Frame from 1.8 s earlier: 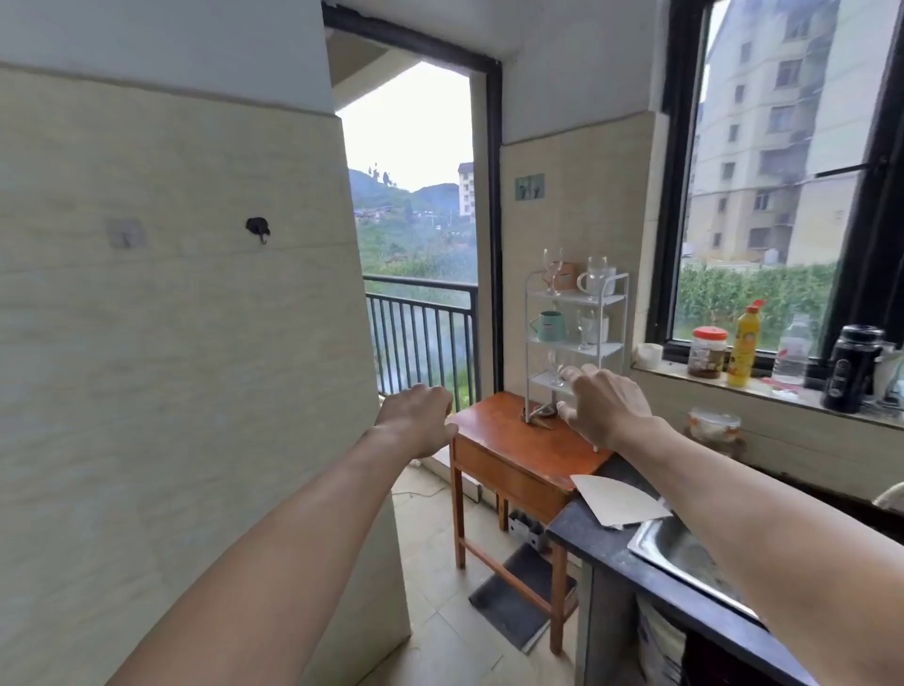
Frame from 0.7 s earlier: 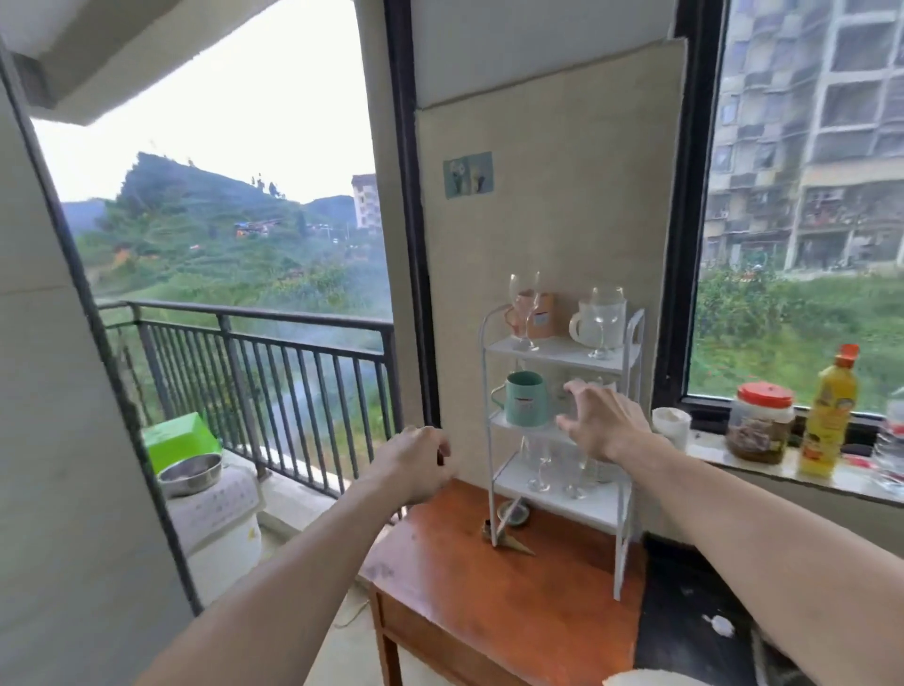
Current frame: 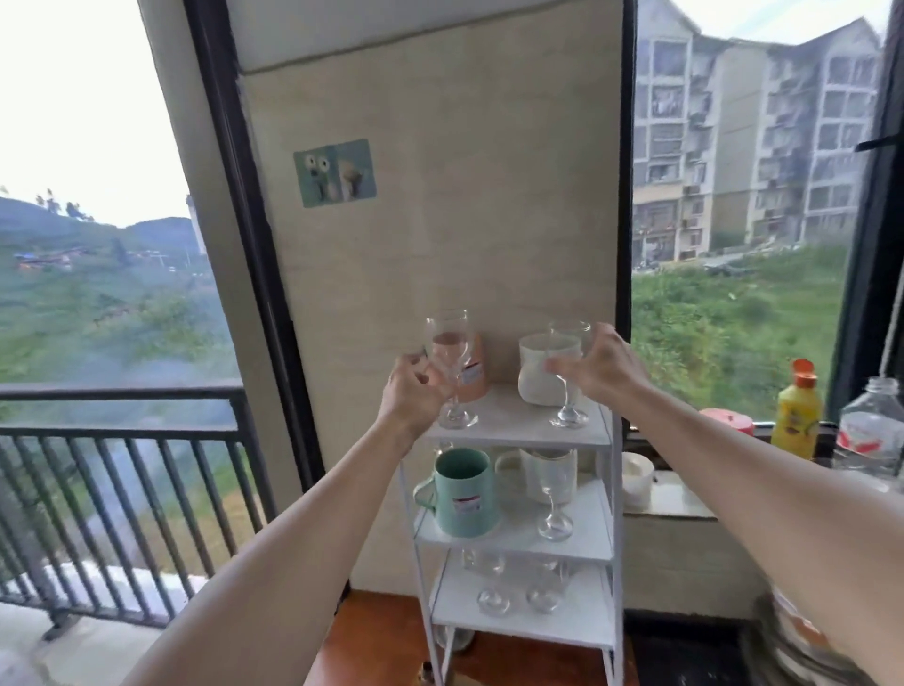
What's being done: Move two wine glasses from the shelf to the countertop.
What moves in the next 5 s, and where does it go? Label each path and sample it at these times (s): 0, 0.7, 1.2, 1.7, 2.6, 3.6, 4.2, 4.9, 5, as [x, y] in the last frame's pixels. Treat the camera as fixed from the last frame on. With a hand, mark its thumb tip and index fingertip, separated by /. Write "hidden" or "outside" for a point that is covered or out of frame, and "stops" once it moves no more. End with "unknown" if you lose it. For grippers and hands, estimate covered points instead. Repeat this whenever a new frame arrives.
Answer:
large clear wine glass: [451, 365] [436, 359] [614, 537] hidden hidden hidden hidden hidden hidden
small clear wine glass: [569, 371] [559, 344] [859, 581] hidden hidden hidden hidden hidden hidden
left hand: [455, 372]/[422, 356] [454, 357]/[452, 342] [630, 553]/[639, 491] unknown
right hand: [540, 362]/[582, 349] [522, 338]/[549, 311] [838, 573]/[835, 499] unknown

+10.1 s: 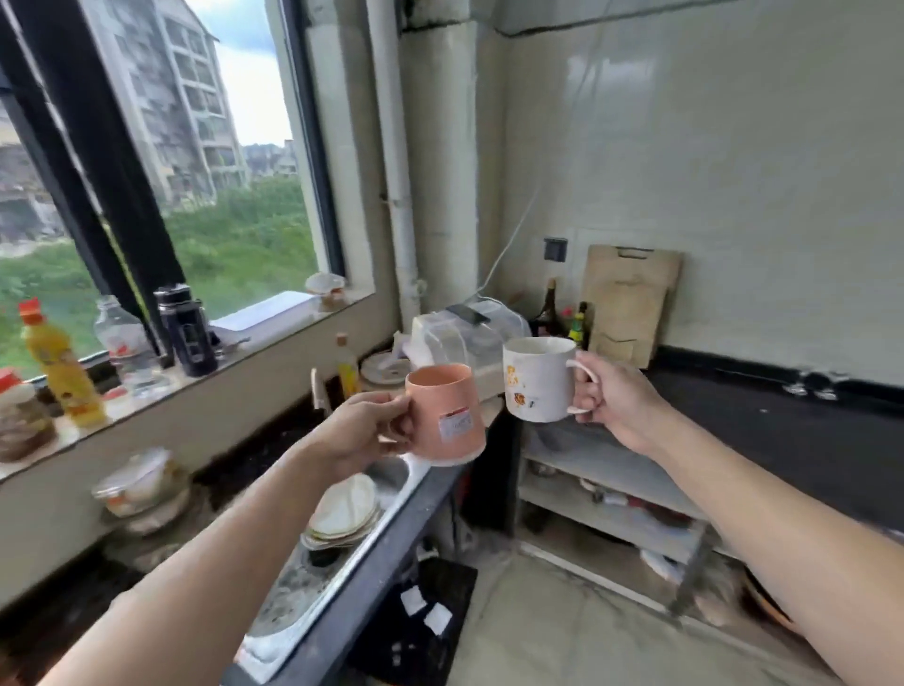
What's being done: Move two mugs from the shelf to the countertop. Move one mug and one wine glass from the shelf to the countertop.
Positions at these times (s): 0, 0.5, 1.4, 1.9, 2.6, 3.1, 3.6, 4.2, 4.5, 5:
peach pink mug: [444, 413] [723, 389] outside outside outside stops
white mug with orange print: [540, 378] [835, 389] outside outside outside stops
left hand: [410, 401]/[407, 421] [697, 370]/[701, 376] outside outside [903, 391]/[899, 395] outside/[889, 395] [861, 376]/[851, 381] [720, 452]/[710, 458] [656, 627]/[654, 632] outside
right hand: [576, 355]/[580, 378] [884, 376]/[887, 397] outside outside outside outside outside/[903, 384] [721, 411]/[701, 410] [635, 528]/[606, 523] outside

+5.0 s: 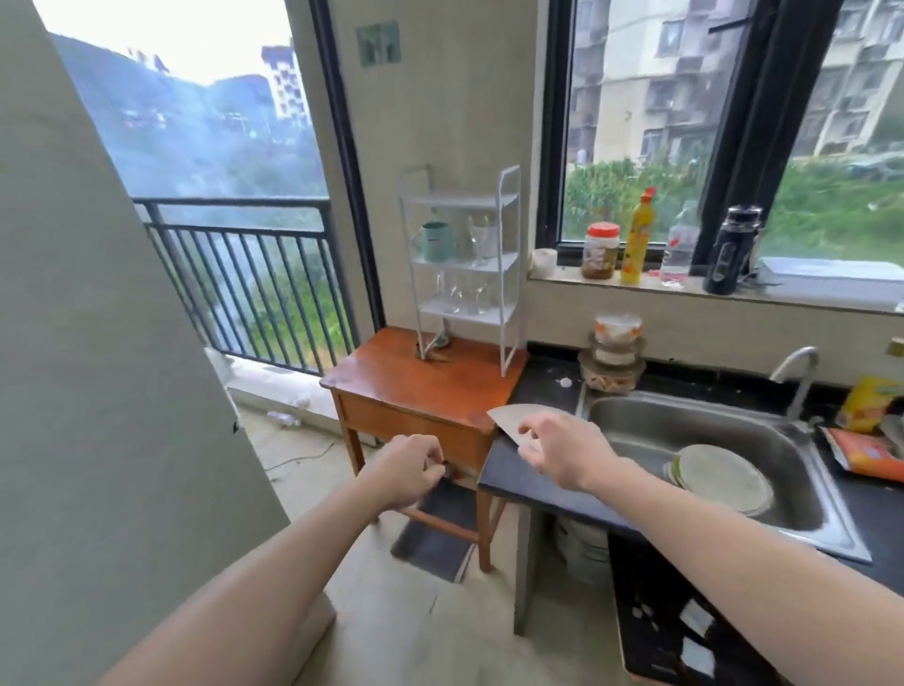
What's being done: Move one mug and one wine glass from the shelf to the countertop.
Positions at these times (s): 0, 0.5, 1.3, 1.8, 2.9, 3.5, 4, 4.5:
mint green mug: [436, 240] [436, 240] [436, 240] [440, 243] [532, 297] outside hidden hidden
small clear wine glass: [479, 240] [479, 240] [479, 240] [477, 241] [590, 311] outside hidden hidden
left hand: [443, 466]/[441, 470] [402, 326]/[404, 329] [419, 236]/[422, 222] [423, 236]/[424, 238] [524, 291]/[517, 290] outside unknown
right hand: [519, 443]/[519, 429] [459, 297]/[460, 289] [462, 244]/[494, 229] [462, 232]/[488, 225] [576, 312]/[603, 306] outside unknown

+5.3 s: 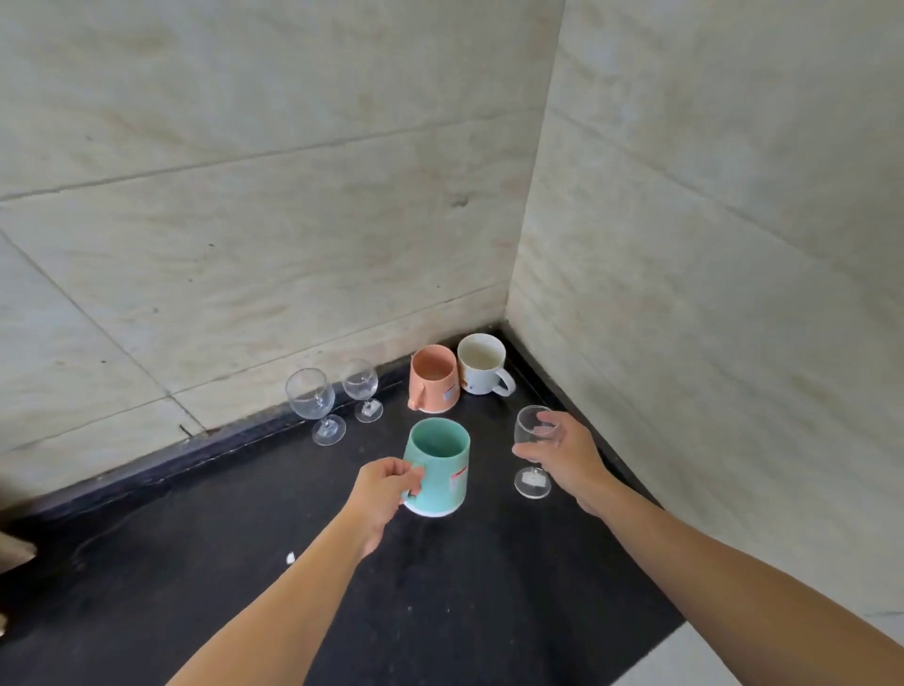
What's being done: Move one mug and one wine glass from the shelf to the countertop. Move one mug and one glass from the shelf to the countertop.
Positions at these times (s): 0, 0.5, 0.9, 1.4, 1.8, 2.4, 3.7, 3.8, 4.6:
mint green mug: [436, 465] [457, 419] [457, 419] [454, 431] stops
small clear wine glass: [534, 448] [513, 398] [510, 399] [505, 391] stops
left hand: [418, 477]/[412, 489] [442, 434]/[439, 439] [441, 438]/[437, 440] [352, 520]/[345, 507] outside unknown
right hand: [510, 451]/[533, 415] [500, 410]/[508, 385] [495, 415]/[517, 382] [447, 431]/[440, 416] outside unknown

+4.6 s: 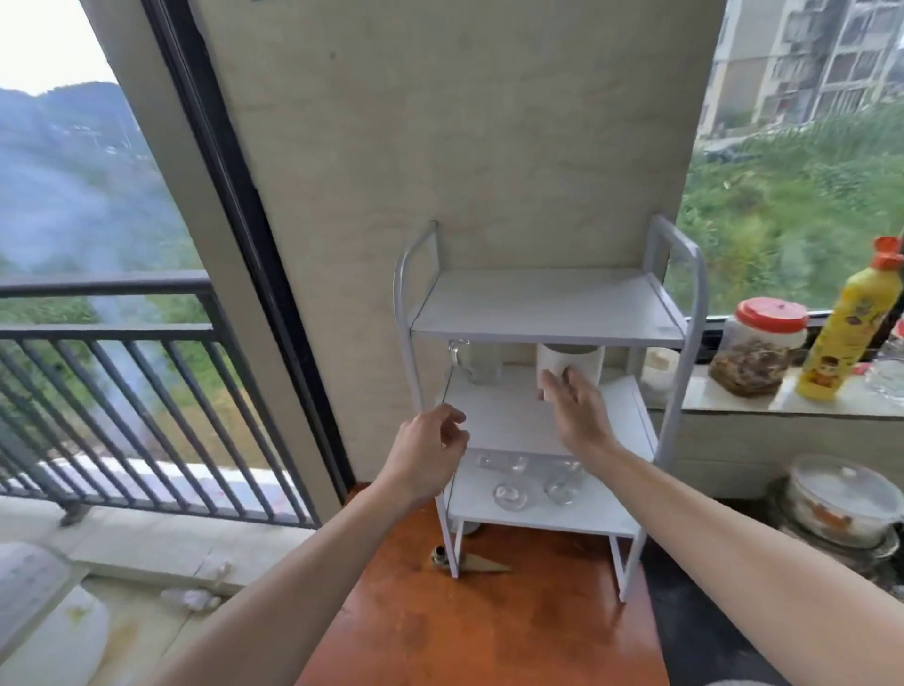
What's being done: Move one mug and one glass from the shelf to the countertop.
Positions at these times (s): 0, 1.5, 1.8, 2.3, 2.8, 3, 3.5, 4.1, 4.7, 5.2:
white mug with purple lettering: [569, 365] outside hidden hidden hidden hidden hidden hidden hidden hidden
ribbed clear glass with handle: [479, 359] [766, 653] outside hidden hidden hidden hidden hidden hidden hidden
left hand: [463, 427]/[463, 413] [684, 579]/[684, 630] outside unknown
right hand: [544, 372]/[544, 395] outside unknown

